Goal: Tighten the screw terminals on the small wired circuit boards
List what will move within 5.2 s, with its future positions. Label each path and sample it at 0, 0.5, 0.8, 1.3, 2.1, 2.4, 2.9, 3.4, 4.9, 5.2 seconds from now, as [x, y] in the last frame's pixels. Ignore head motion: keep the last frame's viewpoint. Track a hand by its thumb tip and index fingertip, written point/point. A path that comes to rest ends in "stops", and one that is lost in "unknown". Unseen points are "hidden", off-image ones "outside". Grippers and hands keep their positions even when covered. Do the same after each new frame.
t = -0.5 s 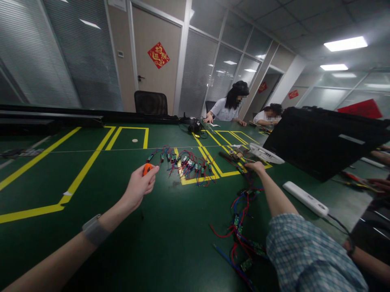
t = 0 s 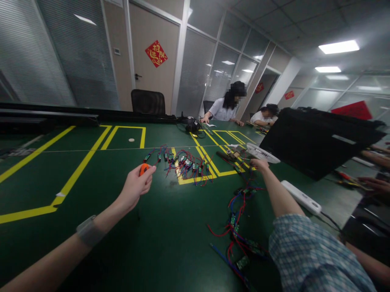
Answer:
orange-handled screwdriver: [144, 171] [146, 172] [142, 173] [135, 190] [16, 279] [60, 278] [81, 268] [92, 270] [86, 281] [93, 283]
small green circuit board with wires: hidden hidden [209, 175] [128, 255] [114, 268] [112, 274] [112, 272] [112, 274] [109, 277] [108, 277]
left hand: [160, 167]/[152, 172] [163, 169]/[155, 174] [158, 169]/[153, 173] [148, 188]/[139, 193] outside/[43, 236] [40, 250]/[80, 248] [71, 243]/[96, 246] [87, 247]/[113, 240] [89, 254]/[112, 231] [116, 256]/[123, 240]

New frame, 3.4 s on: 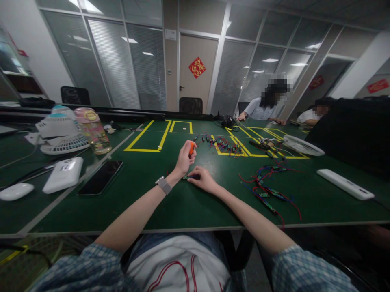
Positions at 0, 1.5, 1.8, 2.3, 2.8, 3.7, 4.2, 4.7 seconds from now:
orange-handled screwdriver: [191, 153] [189, 157] [191, 158] [190, 157] [186, 156] [183, 156] [184, 155] [187, 155]
left hand: [192, 142]/[195, 148] [191, 145]/[196, 144] [199, 150]/[200, 148] [193, 145]/[197, 140] [192, 145]/[192, 143] [191, 148]/[188, 145] [186, 144]/[188, 139] [189, 145]/[191, 140]

